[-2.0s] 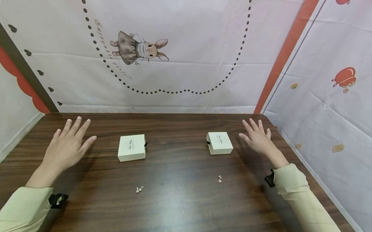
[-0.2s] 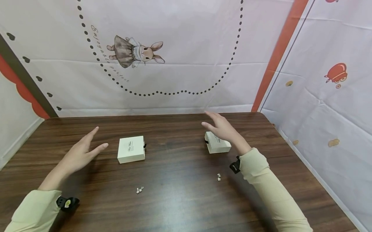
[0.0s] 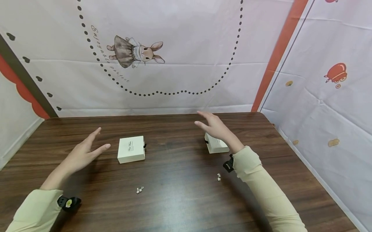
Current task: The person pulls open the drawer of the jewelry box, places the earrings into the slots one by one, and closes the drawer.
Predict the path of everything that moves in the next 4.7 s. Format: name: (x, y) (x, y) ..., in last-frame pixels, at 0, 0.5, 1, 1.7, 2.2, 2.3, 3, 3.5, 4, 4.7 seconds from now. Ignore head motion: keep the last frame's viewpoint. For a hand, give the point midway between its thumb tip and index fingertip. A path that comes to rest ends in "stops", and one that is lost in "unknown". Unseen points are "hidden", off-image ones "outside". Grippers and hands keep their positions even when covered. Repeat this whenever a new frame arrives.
left hand: (101, 135) (107, 140) (114, 144) (117, 146) (121, 148) stops
right hand: (194, 116) (176, 119) (161, 126) (147, 138) (142, 145) (142, 145) (144, 148) (149, 147) (153, 147) (157, 146)

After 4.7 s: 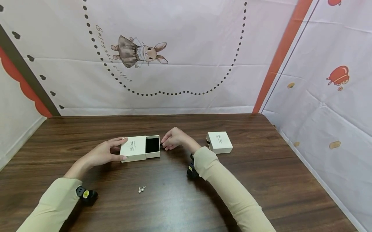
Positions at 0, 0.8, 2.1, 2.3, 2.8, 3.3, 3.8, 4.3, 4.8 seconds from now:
small pearl stud earring: (143, 189) (143, 189) (143, 189) (143, 189) (142, 189) (141, 188) (145, 178) (149, 172) (152, 166)
right hand: (160, 146) (158, 155) (140, 187) (139, 190) (139, 192) (140, 189) (143, 181) (147, 175) (151, 169)

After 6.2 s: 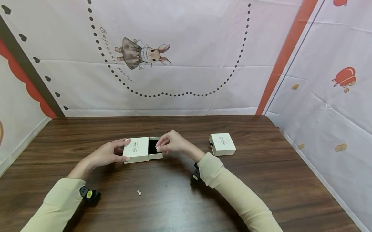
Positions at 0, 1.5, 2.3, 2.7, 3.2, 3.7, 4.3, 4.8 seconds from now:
right hand: (154, 150) (152, 142) stops

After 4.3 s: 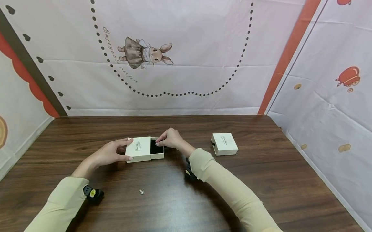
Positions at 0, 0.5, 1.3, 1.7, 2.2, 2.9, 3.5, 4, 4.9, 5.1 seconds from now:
right hand: (153, 144) (154, 143) (160, 140) (158, 142) (154, 148) (146, 161) (140, 173) (138, 183) (137, 193) (137, 194)

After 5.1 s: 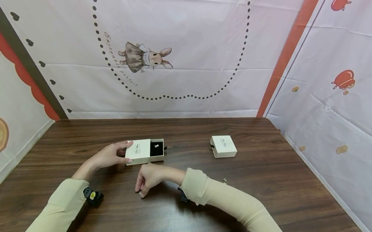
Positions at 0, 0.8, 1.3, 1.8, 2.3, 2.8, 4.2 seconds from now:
small pearl stud earring: (141, 194) (140, 195) (141, 193) (142, 186) (144, 175) (149, 164) (156, 152)
right hand: (136, 196) (138, 197) (139, 195) (140, 188) (142, 175) (146, 166) (152, 155)

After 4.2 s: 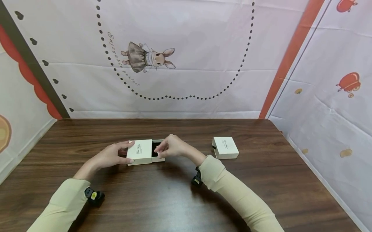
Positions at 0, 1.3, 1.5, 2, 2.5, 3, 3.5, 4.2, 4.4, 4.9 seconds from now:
right hand: (154, 155) (156, 152) (155, 152) (154, 152) (153, 153) (153, 153) (153, 153) (162, 145) stops

